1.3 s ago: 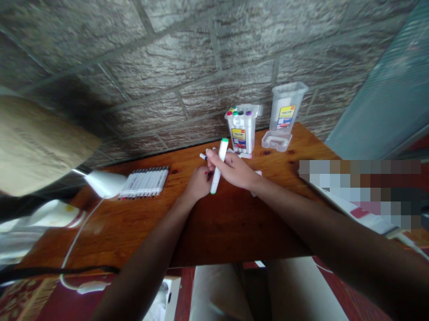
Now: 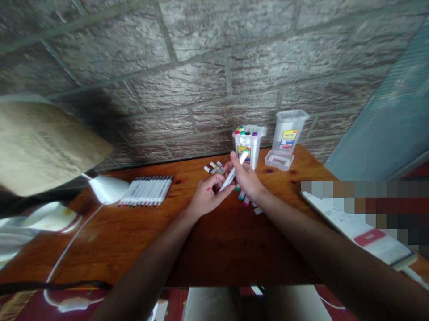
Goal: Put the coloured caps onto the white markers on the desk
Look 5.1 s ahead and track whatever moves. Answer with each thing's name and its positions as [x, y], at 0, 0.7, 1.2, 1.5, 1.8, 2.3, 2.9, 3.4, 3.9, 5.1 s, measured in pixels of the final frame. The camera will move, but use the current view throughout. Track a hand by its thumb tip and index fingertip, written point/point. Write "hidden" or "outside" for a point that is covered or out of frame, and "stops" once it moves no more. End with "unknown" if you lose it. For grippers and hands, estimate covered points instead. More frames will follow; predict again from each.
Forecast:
white marker with green caps: [233, 172] [220, 166] [217, 169] [244, 126] [268, 85] [250, 116] hidden hidden hidden hidden
left hand: [234, 188]/[227, 189] [209, 164]/[205, 169] [213, 170]/[214, 166] [209, 160]/[210, 158] [206, 160]/[209, 159] [211, 162]/[212, 165] [209, 160]/[213, 165] [207, 159]/[212, 166] [210, 167]/[210, 174] [212, 167]/[210, 167]
right hand: [231, 152]/[225, 171] [223, 162]/[224, 163] [214, 174]/[215, 169] [234, 133]/[239, 131] [259, 83]/[268, 80] [246, 115]/[250, 106] [247, 129]/[249, 128] [242, 119]/[243, 123] [198, 212]/[215, 217] [198, 215]/[213, 217]

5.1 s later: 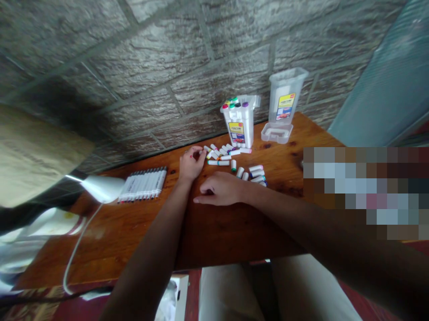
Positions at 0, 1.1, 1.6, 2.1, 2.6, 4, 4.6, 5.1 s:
left hand: [205, 153]/[204, 152] [215, 154]/[216, 147] [218, 156]/[222, 149] [222, 155]/[223, 147] [224, 157]/[225, 148] stops

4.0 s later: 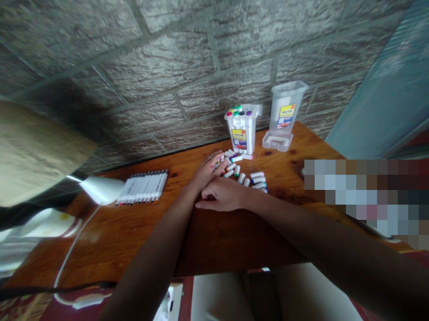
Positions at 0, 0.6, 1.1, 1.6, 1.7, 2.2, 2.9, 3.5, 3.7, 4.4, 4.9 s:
white marker with orange tip: [163, 184] [163, 184] [163, 184] [163, 184] [163, 184] [163, 184] [163, 184] [163, 184] [163, 184] [167, 180] [195, 166]
left hand: [226, 162]/[227, 153] [227, 164]/[227, 154] [227, 164]/[227, 154] [227, 164]/[227, 154] [227, 164]/[227, 154] [229, 167]/[228, 154] [230, 169]/[228, 155] [224, 160]/[223, 150] [213, 155]/[209, 148] [195, 161]/[181, 153] [199, 164]/[200, 167]
right hand: [198, 205]/[210, 206] [199, 206]/[209, 206] [198, 206]/[209, 206] [198, 206]/[210, 206] [198, 206]/[210, 206] [198, 206]/[210, 206] [198, 206]/[211, 207] [199, 207]/[211, 207] [197, 193]/[213, 198] [198, 182]/[215, 190] [197, 184]/[213, 192]

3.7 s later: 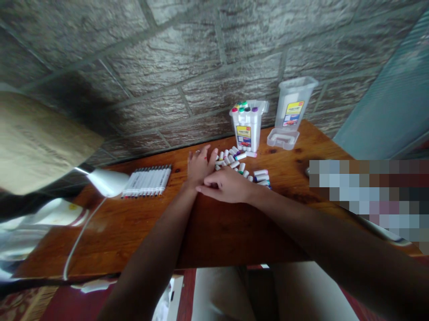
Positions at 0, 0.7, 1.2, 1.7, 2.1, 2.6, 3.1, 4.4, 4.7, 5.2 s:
white marker with orange tip: [166, 179] [171, 175] [198, 163] [202, 147] [218, 147] [221, 156] [221, 161] stops
left hand: [217, 152]/[213, 146] [199, 158]/[185, 149] [203, 161]/[203, 164] [207, 150]/[206, 147] [217, 155]/[216, 151] [221, 161]/[215, 167] [224, 161]/[222, 174] [223, 164]/[216, 174] stops
right hand: [200, 190]/[216, 195] [201, 178]/[217, 187] [200, 180]/[216, 189] [230, 133]/[232, 140] [213, 147]/[217, 154] [214, 148]/[216, 163] [216, 144]/[226, 167] [214, 149]/[220, 167] stops

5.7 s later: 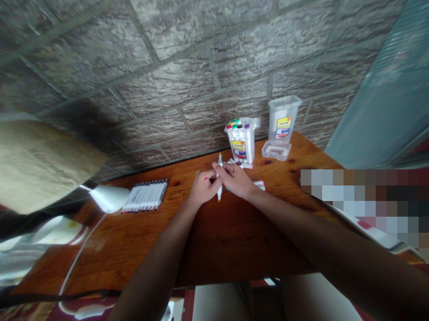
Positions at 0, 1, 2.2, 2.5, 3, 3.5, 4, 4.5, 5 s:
white marker with orange tip: [220, 177] [231, 170] [228, 170] [227, 171] [220, 184] [221, 192] stops
white marker cap: hidden hidden hidden [217, 186] [198, 162] [200, 164] [202, 165] [202, 166] [204, 168]
left hand: [221, 176]/[215, 185] [204, 159]/[208, 173] [219, 178]/[213, 188] [219, 180]/[213, 189] [196, 152]/[198, 158] [199, 151]/[200, 162] [200, 152]/[203, 160] [199, 151]/[202, 161] [203, 153]/[204, 165]
right hand: [211, 163]/[220, 179] [221, 146]/[226, 166] [216, 154]/[222, 173] [215, 155]/[222, 173] [202, 172]/[213, 188] [202, 180]/[208, 192] stops

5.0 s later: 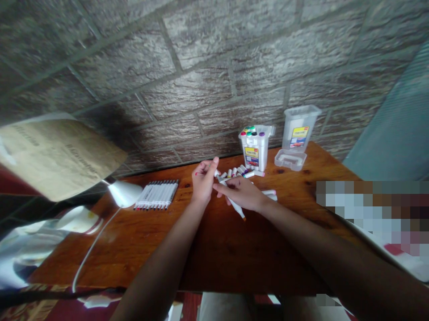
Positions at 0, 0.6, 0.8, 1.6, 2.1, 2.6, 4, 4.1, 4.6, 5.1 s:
white marker with orange tip: [232, 199] [231, 199] [230, 200] [230, 201] [229, 200] [229, 201] [229, 203] [230, 203] [231, 192] [243, 175]
white marker cap: [217, 173] [210, 170] [209, 171] [215, 176] [211, 173] hidden [215, 176] [217, 178] [215, 174] [229, 177]
left hand: [217, 158]/[216, 169] [210, 155]/[209, 168] [208, 154]/[207, 167] [219, 159]/[211, 175] [213, 157]/[207, 173] unknown
right hand: [213, 185]/[218, 199] [214, 179]/[218, 197] [212, 180]/[217, 198] [211, 182]/[216, 200] [213, 183]/[217, 199] [211, 183]/[216, 199] [209, 185]/[217, 200] [209, 184]/[217, 200] [217, 172]/[223, 187] [236, 151]/[236, 168]

